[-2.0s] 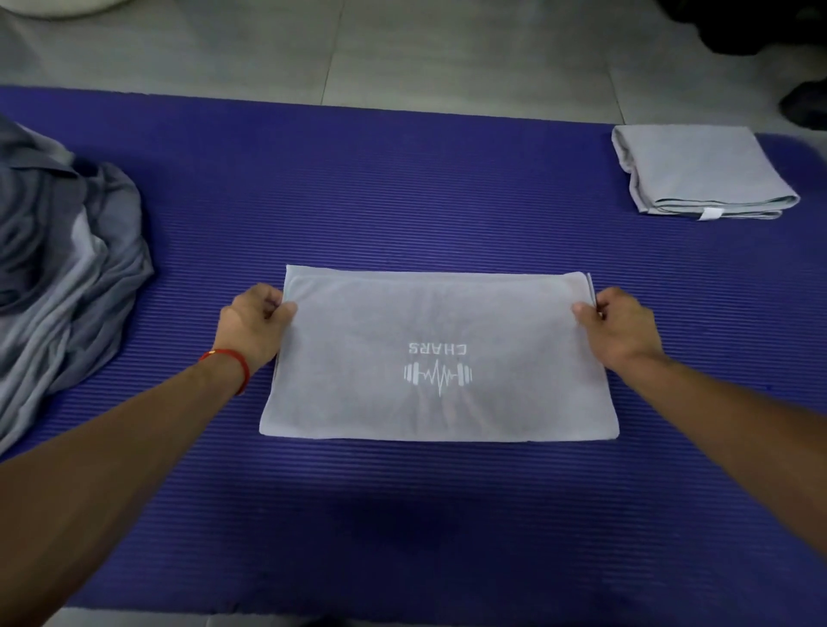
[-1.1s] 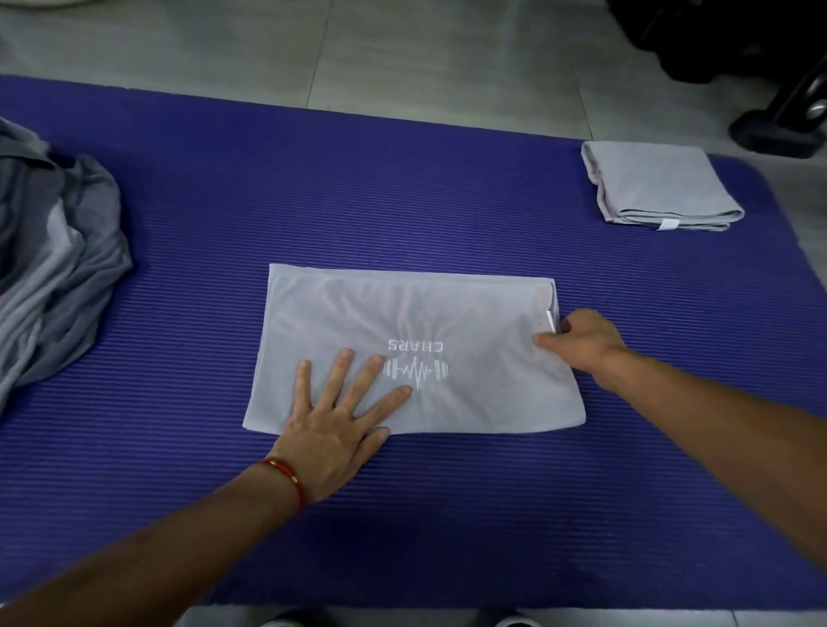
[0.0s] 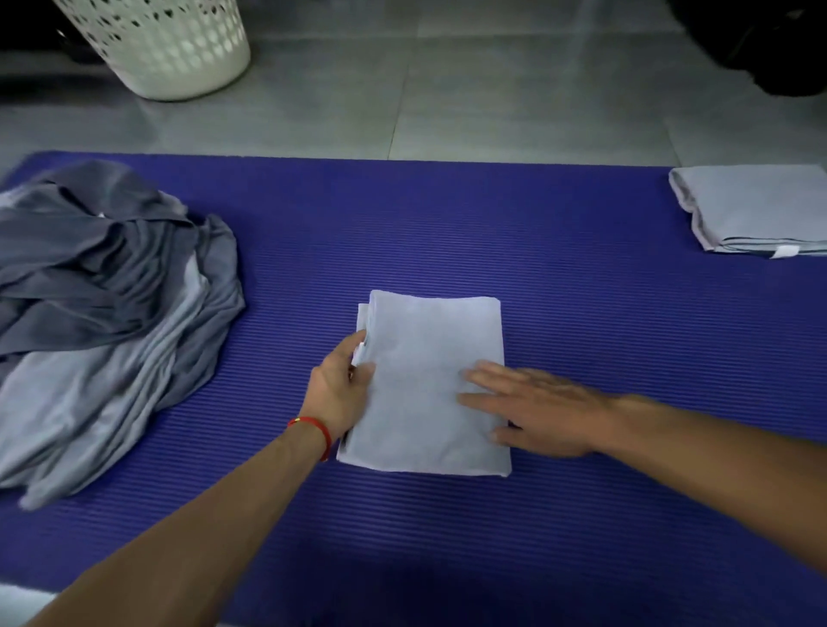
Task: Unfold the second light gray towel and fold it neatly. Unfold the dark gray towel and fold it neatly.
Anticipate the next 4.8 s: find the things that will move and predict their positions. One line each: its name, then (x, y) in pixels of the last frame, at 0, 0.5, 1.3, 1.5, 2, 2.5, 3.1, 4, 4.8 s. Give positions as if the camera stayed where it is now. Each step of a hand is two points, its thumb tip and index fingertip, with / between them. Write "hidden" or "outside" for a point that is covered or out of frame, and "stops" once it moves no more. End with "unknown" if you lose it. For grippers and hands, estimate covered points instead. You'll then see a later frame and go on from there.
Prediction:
light gray towel: (426, 384) (427, 387) (428, 387) (423, 387) (518, 390) (549, 399) (817, 291) (696, 193) (696, 193)
dark gray towel: (84, 278) (84, 278) (84, 278) (84, 278) (84, 278) hidden hidden hidden outside
left hand: (369, 362)/(371, 334) (362, 367)/(357, 336) (386, 322)/(398, 294) (391, 326)/(403, 301) (444, 387)/(443, 382) (485, 390)/(486, 358) (739, 261)/(739, 254) (473, 384)/(486, 369) (81, 295)/(78, 263)
right hand: (491, 430)/(457, 393) (474, 375)/(456, 336) (502, 418)/(515, 399) (474, 443)/(504, 453) (612, 355)/(609, 370) (622, 409)/(626, 407) outside (613, 358)/(592, 322) (280, 383)/(252, 363)

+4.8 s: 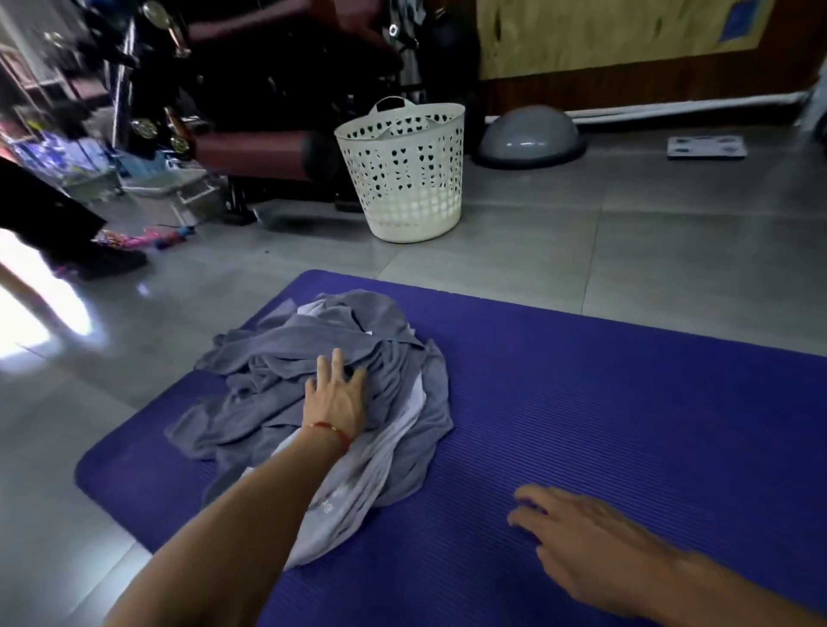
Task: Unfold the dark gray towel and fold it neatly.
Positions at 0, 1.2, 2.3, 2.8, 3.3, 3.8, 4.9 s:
dark gray towel: (284, 381) (420, 496) outside outside outside outside outside
left hand: (358, 396)/(359, 370) (499, 615)/(510, 602) outside outside (667, 624)/(669, 586) outside outside/(604, 599)
right hand: (533, 535)/(499, 502) (611, 580)/(576, 572) (748, 544)/(726, 540) outside/(803, 583) outside/(624, 604) outside (760, 581)/(739, 568)

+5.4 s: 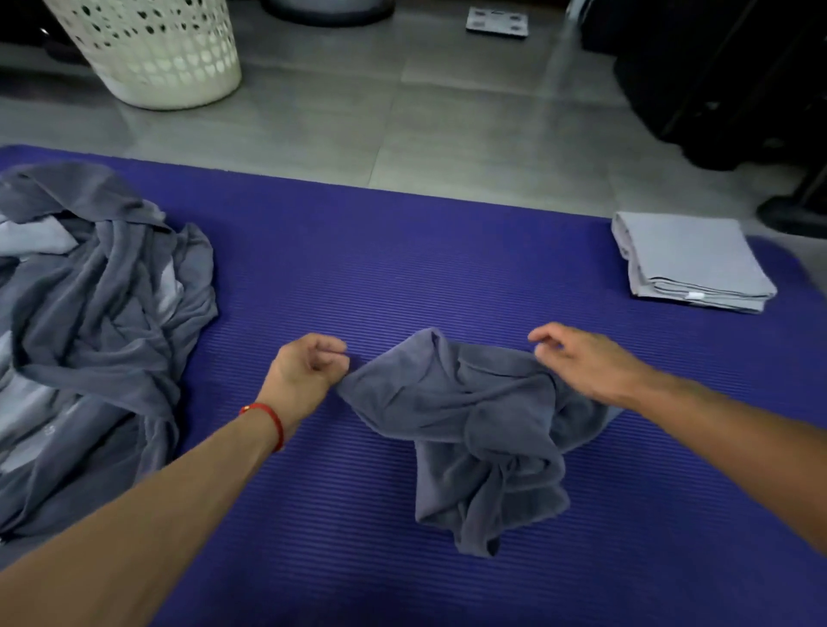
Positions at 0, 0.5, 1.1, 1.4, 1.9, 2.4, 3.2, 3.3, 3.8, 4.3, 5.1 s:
dark gray towel: (478, 427) (480, 432) (545, 306) (622, 154) (605, 127) (605, 382) (734, 427) (734, 427) (735, 435) (592, 428) (610, 402)
left hand: (348, 362)/(347, 353) (361, 416)/(363, 427) (367, 191)/(374, 173) outside outside (621, 155)/(613, 167) (561, 450)/(557, 428) (538, 451)/(538, 420) (493, 444)/(510, 442) (261, 411)/(275, 403) (448, 465)/(439, 441)
right hand: (537, 350)/(530, 338) (487, 363)/(493, 365) outside outside outside outside (759, 535)/(757, 499) (704, 515)/(695, 479) (654, 517)/(638, 487) (530, 395)/(504, 377) (505, 457)/(515, 436)

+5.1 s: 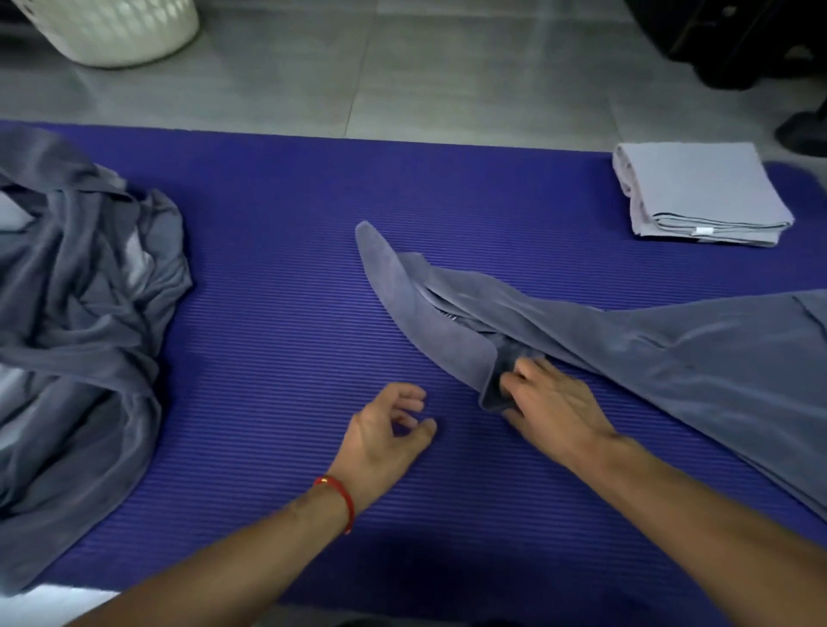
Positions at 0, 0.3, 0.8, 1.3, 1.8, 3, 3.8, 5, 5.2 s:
dark gray towel: (607, 349) (594, 356) (483, 396) (430, 406) (406, 399) (524, 390) (525, 402) (553, 412) (579, 404)
left hand: (435, 423)/(425, 399) (432, 402)/(449, 410) (244, 486)/(240, 500) (223, 516)/(220, 481) (160, 498)/(163, 465) (473, 509)/(458, 516) (401, 521)/(425, 515) (589, 477)/(633, 465) (628, 421)/(640, 391)
right hand: (497, 412)/(507, 390) (423, 434)/(423, 432) (378, 274)/(375, 264) (311, 248)/(313, 240) (281, 241)/(277, 233) (748, 557)/(736, 542) (724, 549)/(718, 531) outside outside

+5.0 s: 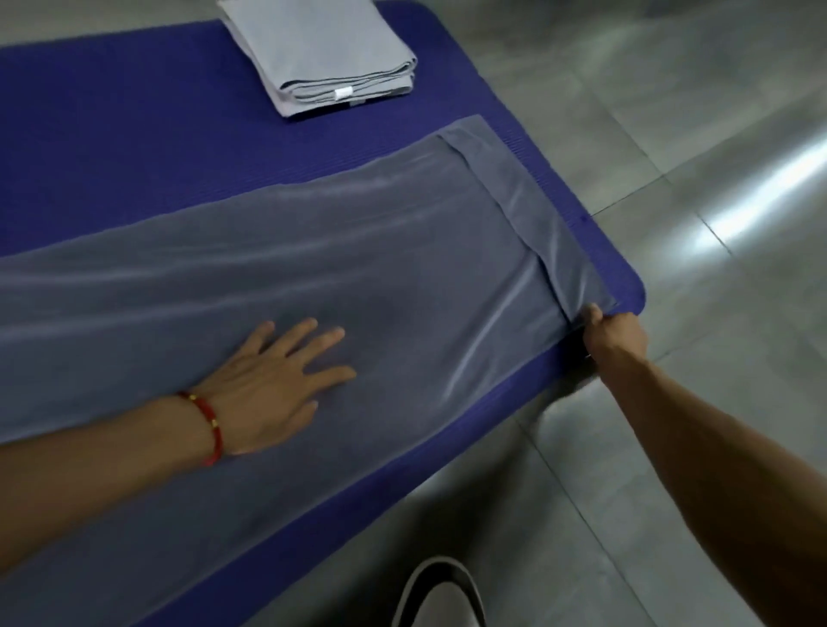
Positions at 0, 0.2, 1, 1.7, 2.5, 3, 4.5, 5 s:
dark gray towel: (278, 349) (299, 326) (336, 301) (310, 319) (274, 333) (264, 366) (235, 371) (352, 322)
left hand: (319, 396)/(355, 358) (340, 320)/(348, 283) (304, 278)/(300, 241) (306, 281)/(300, 237) (125, 206)/(116, 198) outside outside (76, 131)/(97, 131)
right hand: (593, 307)/(598, 332) (601, 306)/(598, 332) (445, 138)/(437, 130) (363, 181)/(394, 153) (228, 322)/(254, 270) (215, 334)/(241, 285) (82, 546)/(61, 555) (467, 319)/(458, 311)

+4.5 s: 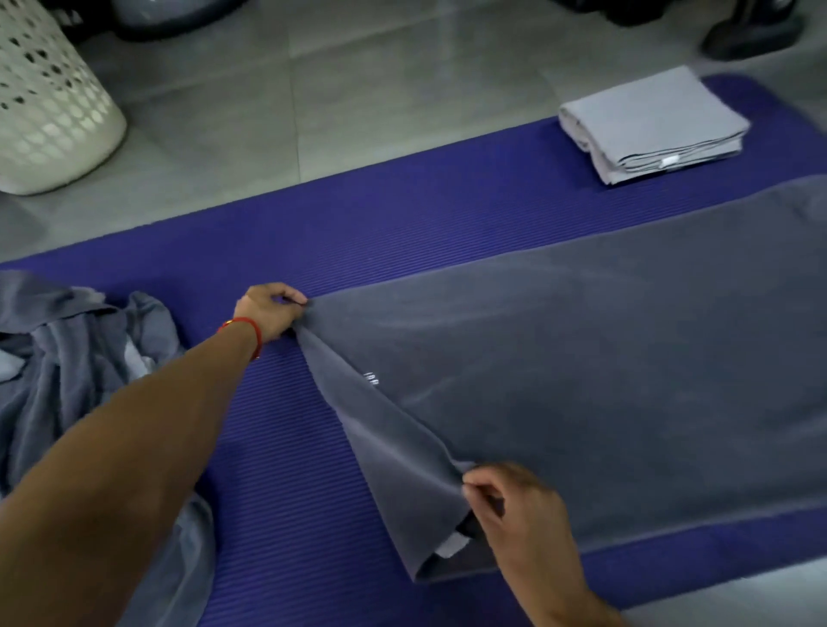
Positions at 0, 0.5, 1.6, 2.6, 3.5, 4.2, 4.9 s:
dark gray towel: (588, 388) (701, 369) (752, 355) (820, 228) (447, 64) (440, 199) (487, 401)
left hand: (297, 309)/(303, 306) (519, 198)/(528, 199) outside outside outside (244, 264)/(243, 260) (309, 615)/(366, 584)
right hand: (466, 491)/(466, 491) outside outside outside outside (692, 116)/(672, 107) (735, 476)/(695, 477)

